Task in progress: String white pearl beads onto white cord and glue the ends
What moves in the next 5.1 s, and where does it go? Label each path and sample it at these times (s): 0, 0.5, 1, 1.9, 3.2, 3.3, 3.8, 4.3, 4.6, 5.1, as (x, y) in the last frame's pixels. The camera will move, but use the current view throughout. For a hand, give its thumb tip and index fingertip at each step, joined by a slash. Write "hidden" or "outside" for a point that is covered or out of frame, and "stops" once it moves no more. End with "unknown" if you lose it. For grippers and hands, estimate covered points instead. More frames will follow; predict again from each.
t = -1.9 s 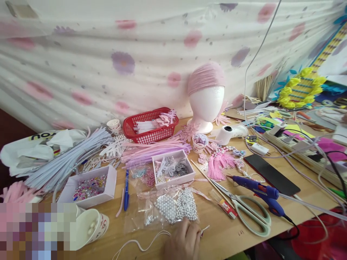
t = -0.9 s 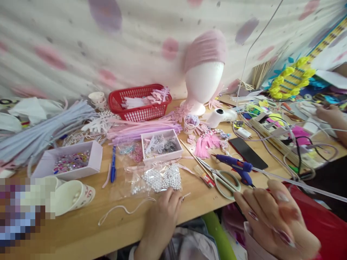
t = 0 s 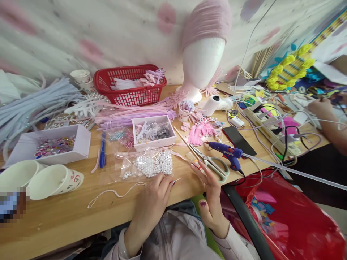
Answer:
right hand: (201, 199)/(205, 169) (199, 189)/(207, 164) (196, 185)/(202, 161) (298, 130)/(264, 90) (193, 199)/(193, 168) (192, 200)/(192, 169) (189, 198)/(192, 170) (186, 202)/(187, 173) (185, 201)/(185, 174) (187, 200)/(185, 179)

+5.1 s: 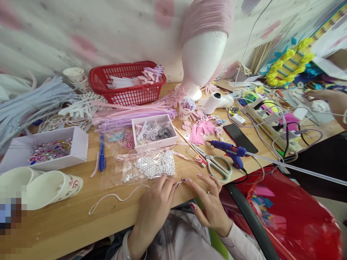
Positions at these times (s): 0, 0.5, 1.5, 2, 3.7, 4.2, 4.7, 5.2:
right hand: (191, 202)/(188, 180) (195, 196)/(193, 176) (191, 196)/(189, 176) (187, 194)/(185, 175) unknown

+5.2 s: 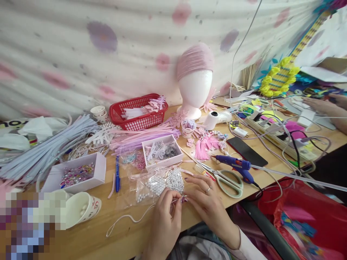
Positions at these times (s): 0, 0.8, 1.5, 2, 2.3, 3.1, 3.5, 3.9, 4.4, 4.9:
white cord: (147, 210) (170, 196) (143, 214) (131, 210) (134, 206) (144, 203) (143, 199) (143, 200) (134, 203) (163, 216)
left hand: (177, 199)/(182, 205) (175, 197)/(178, 196) unknown
right hand: (188, 194)/(183, 193) (187, 193)/(184, 197) (173, 192)/(181, 208) (180, 167)/(179, 182) (170, 167)/(167, 166) (178, 155)/(175, 162) (176, 166)/(171, 165) (174, 167)/(169, 167) (211, 164)/(207, 168) (225, 183)/(221, 177)

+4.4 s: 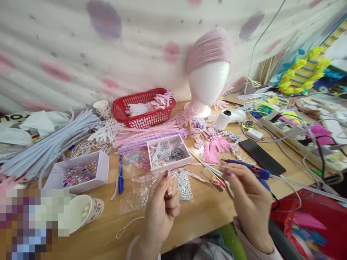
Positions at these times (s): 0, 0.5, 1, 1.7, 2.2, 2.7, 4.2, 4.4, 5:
white cord: (139, 218) (171, 232) (167, 226) (134, 217) (138, 213) (139, 211) (139, 213) (141, 213) (139, 217)
scissors with pale green handles: (224, 178) (229, 182) (252, 204) (206, 215) (202, 219) (203, 214) (219, 202) (228, 186) (213, 199)
left hand: (175, 174)/(167, 192) (168, 189)/(169, 197) (170, 192)/(176, 197) (177, 197)/(179, 214) (181, 204)/(188, 218) (179, 200)/(183, 207) (175, 196)/(185, 206) (176, 194)/(184, 202) (179, 192)/(185, 205)
right hand: (226, 173)/(222, 178) (237, 191)/(233, 184) (251, 211)/(245, 191) (200, 221)/(192, 195) (198, 228)/(187, 198) (199, 220)/(190, 194) (208, 205)/(205, 184) (224, 188)/(221, 176) (206, 203)/(207, 185)

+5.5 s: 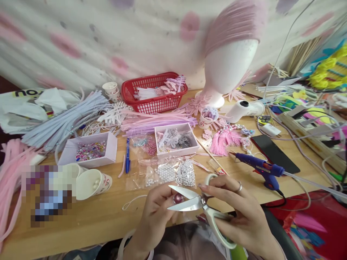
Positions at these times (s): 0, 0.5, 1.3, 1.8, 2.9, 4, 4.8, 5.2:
white cord: (141, 196) (143, 195) (143, 192) (143, 188) (156, 183) (133, 196) (125, 190) (135, 186)
scissors with pale green handles: (205, 204) (204, 205) (231, 178) (232, 166) (215, 163) stops
left hand: (182, 191)/(183, 208) (180, 192)/(188, 204) (175, 176)/(174, 193) (176, 170)/(179, 184) (193, 168)/(203, 172) (169, 188)/(177, 202) (160, 172)/(166, 189) (167, 176)/(165, 198)
right hand: (207, 206)/(201, 189) (203, 208)/(198, 189) (228, 182)/(227, 170) (231, 170)/(231, 160) (209, 167)/(204, 160) (180, 189)/(168, 187) (180, 170)/(182, 190) (169, 168)/(178, 185)

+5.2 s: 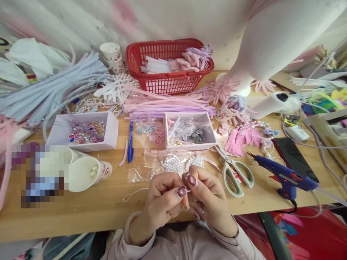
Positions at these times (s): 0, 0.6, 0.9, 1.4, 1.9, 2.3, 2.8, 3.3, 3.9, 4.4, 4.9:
white cord: (142, 189) (180, 186) (189, 193) (203, 192) (184, 212) (204, 200) (194, 203) (197, 198) (196, 192) (210, 194) (213, 190)
left hand: (186, 185)/(178, 205) (176, 186)/(168, 208) (184, 191)/(176, 210) (200, 191)/(203, 206) (189, 191)/(190, 204) (202, 207)/(199, 227) (192, 186)/(183, 213) (194, 183)/(185, 208) (194, 176)/(172, 197) (206, 184)/(191, 213) (215, 183)/(198, 210)
right hand: (190, 174)/(195, 192) (227, 170)/(210, 196) (191, 194)/(187, 193) (207, 183)/(207, 192) (279, 159)/(274, 170) (209, 211)/(203, 209) (199, 206)/(202, 218) (205, 197)/(205, 204) (225, 180)/(222, 193) (239, 186)/(218, 211) (222, 194)/(228, 218)

